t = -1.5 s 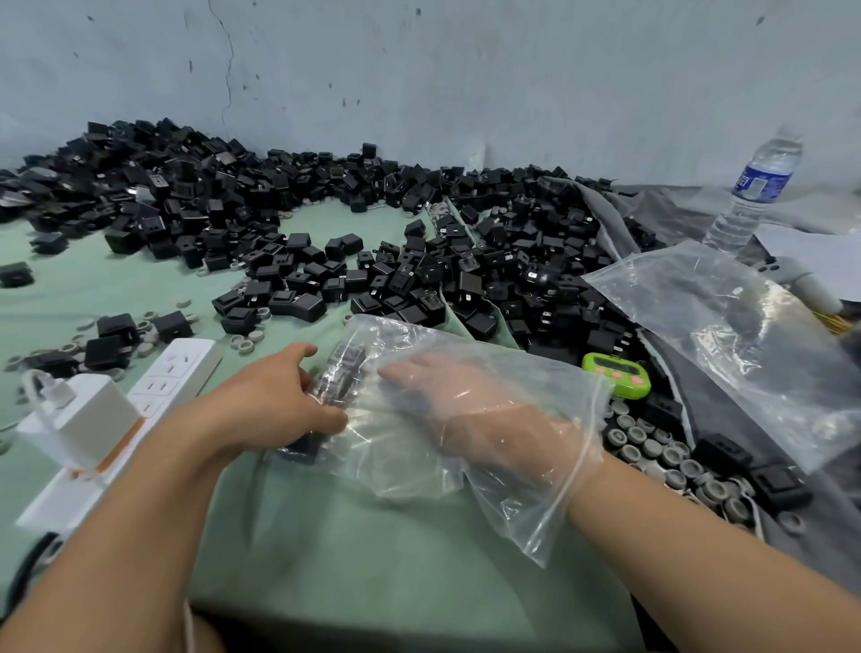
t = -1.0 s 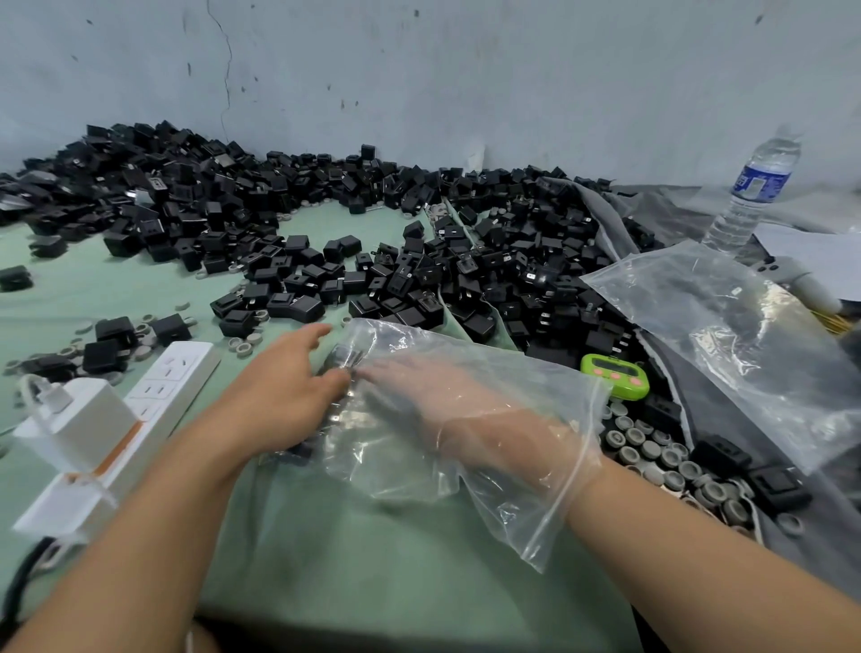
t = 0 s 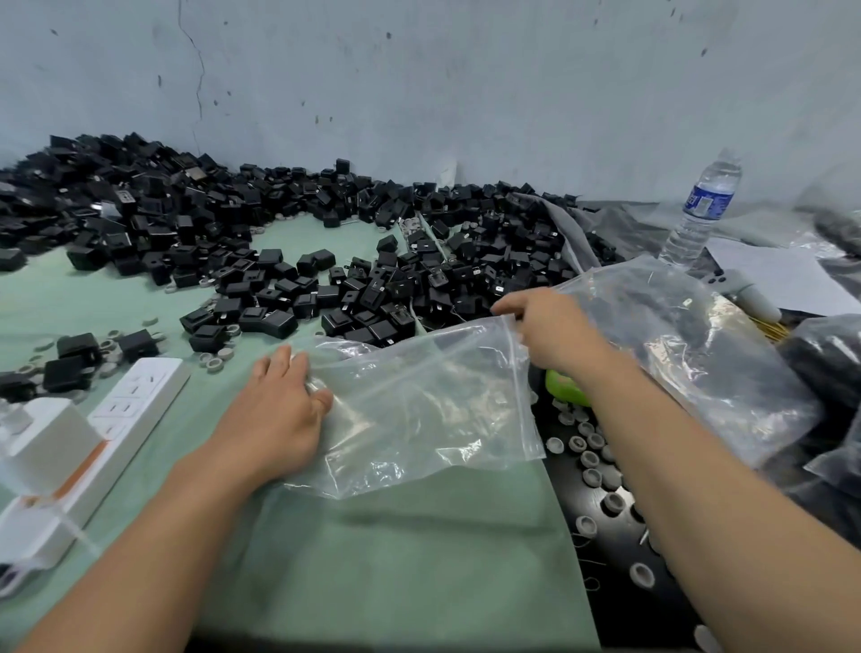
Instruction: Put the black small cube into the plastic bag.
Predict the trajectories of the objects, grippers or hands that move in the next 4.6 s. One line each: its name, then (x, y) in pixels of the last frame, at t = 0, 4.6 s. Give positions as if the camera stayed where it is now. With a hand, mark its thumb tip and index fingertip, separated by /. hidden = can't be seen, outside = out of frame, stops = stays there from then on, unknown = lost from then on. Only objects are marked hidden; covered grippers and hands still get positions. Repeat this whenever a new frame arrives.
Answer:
clear plastic zip bag: (417, 408) (415, 450)
right hand: (517, 327)/(492, 316) (378, 410)/(354, 362)

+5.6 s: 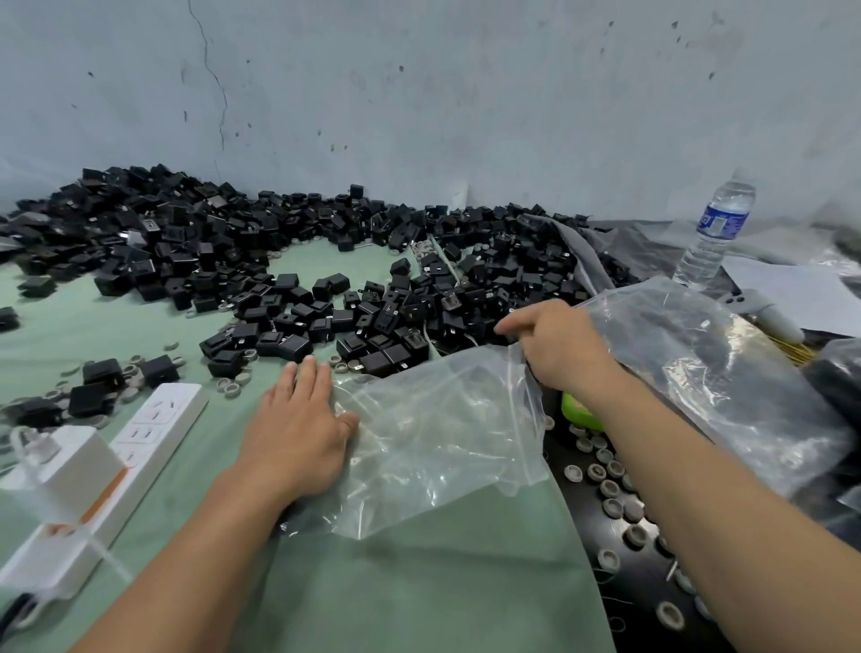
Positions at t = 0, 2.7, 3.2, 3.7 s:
clear plastic zip bag: (428, 438) (396, 442) (395, 447) (395, 449)
small black cube: hidden hidden (380, 430) (354, 423)
left hand: (351, 401)/(321, 351) (299, 403)/(314, 367) stops

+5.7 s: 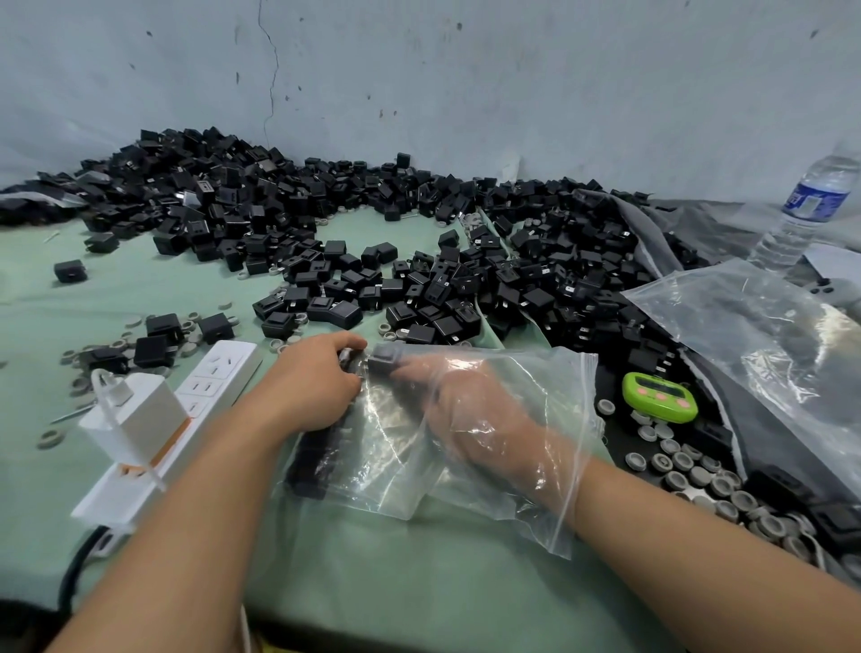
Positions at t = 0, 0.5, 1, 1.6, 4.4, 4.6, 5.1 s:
clear plastic zip bag: (444, 434) (441, 433) (438, 435) (481, 414) (440, 428) stops
left hand: (353, 369)/(365, 330) (352, 372)/(367, 333) (321, 371)/(360, 336) (408, 372)/(398, 321) (343, 378)/(337, 348) (343, 378)/(338, 346) (405, 385)/(395, 319)

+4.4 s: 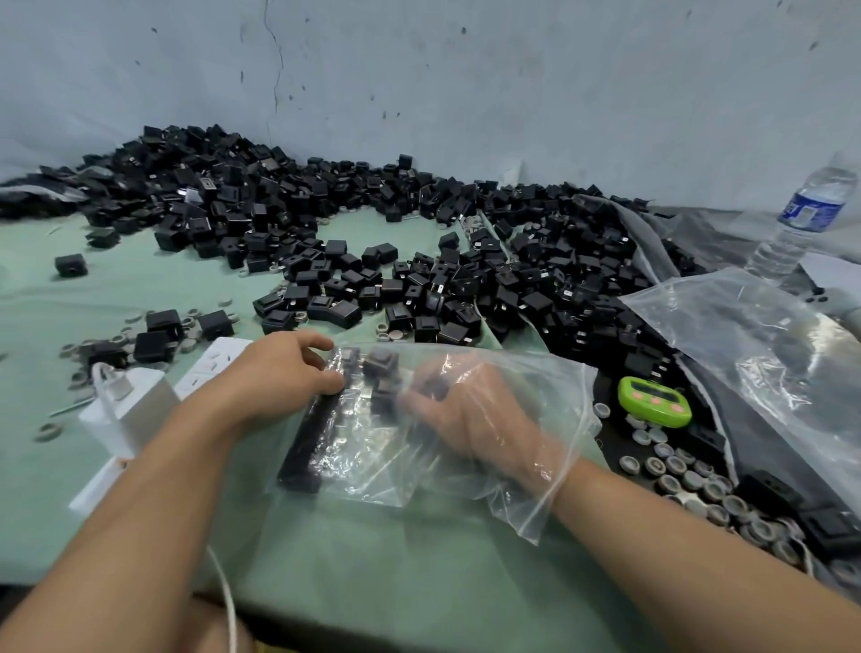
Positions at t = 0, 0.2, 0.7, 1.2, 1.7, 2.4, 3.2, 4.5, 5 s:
clear plastic zip bag: (437, 428) (438, 428) (442, 428) (462, 410) (443, 425) (445, 419) (458, 417) (444, 420) (441, 421)
small black cube: hidden hidden hidden hidden hidden (635, 377) (459, 414) (446, 408) (367, 404)
left hand: (342, 377)/(336, 347) (342, 377)/(337, 345) (403, 385)/(395, 319) (399, 385)/(381, 325) (400, 382)/(386, 327) (590, 402)/(527, 406) (422, 332)/(438, 337) (396, 434)/(382, 321) (390, 438)/(365, 331)

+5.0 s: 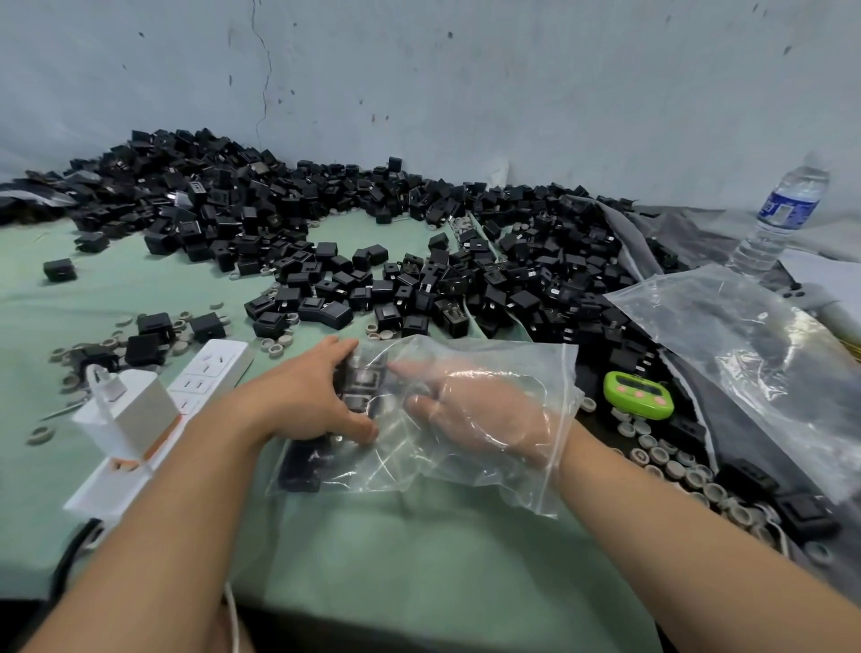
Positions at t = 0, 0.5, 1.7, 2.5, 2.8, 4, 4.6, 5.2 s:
clear plastic zip bag: (430, 417) (418, 407) (452, 410) (424, 407) (432, 410) (433, 424) (435, 429) (443, 423)
small black cube: hidden hidden (533, 286) hidden hidden (399, 447) (345, 477) (340, 431)
left hand: (382, 435)/(356, 331) (369, 425)/(349, 327) (384, 363)/(378, 323) (573, 422)/(527, 438) (575, 407)/(548, 437) (331, 402)/(350, 351) (341, 480)/(359, 347) (326, 466)/(350, 339)
right hand: (411, 391)/(391, 359) (410, 395)/(385, 358) (531, 297)/(521, 280) (512, 400)/(504, 411) (487, 393)/(478, 422) (414, 440)/(419, 440) (400, 453)/(375, 459) (429, 440)/(410, 445)

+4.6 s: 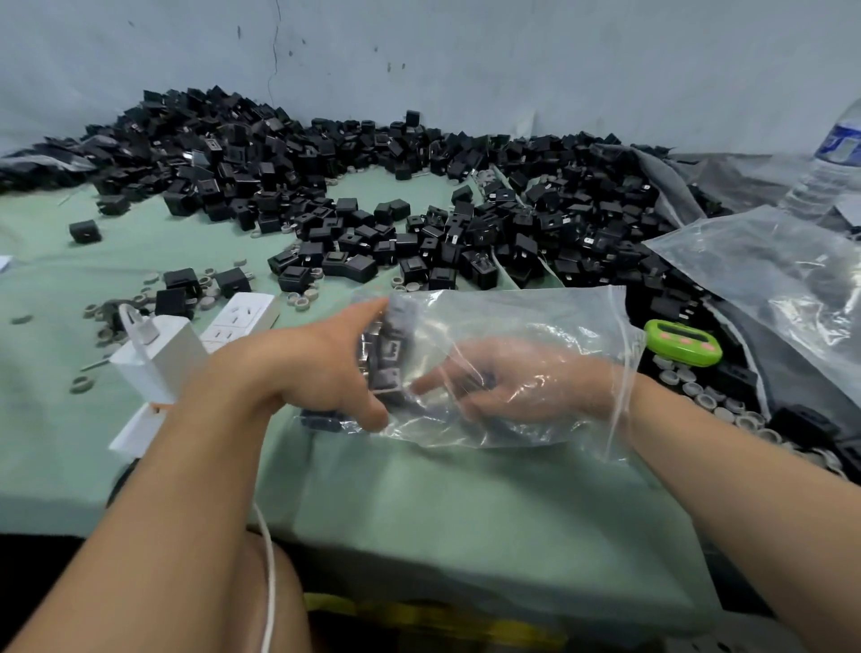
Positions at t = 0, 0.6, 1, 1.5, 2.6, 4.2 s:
clear plastic zip bag: (474, 369) (477, 368) (479, 365) (455, 353) (485, 359) (464, 362)
small black cube: (391, 400) (384, 353) stops
small black cube: hidden hidden hidden hidden (514, 224) (429, 361)
left hand: (376, 425)/(387, 296) (360, 412)/(378, 288) (364, 397)/(372, 282) (357, 372)/(353, 267) (437, 349)/(417, 279) (364, 379)/(378, 316)
right hand: (436, 395)/(412, 398) (462, 387)/(443, 393) (492, 380)/(486, 401) (488, 368)/(449, 342) (515, 234)/(502, 213) (442, 350)/(420, 342)

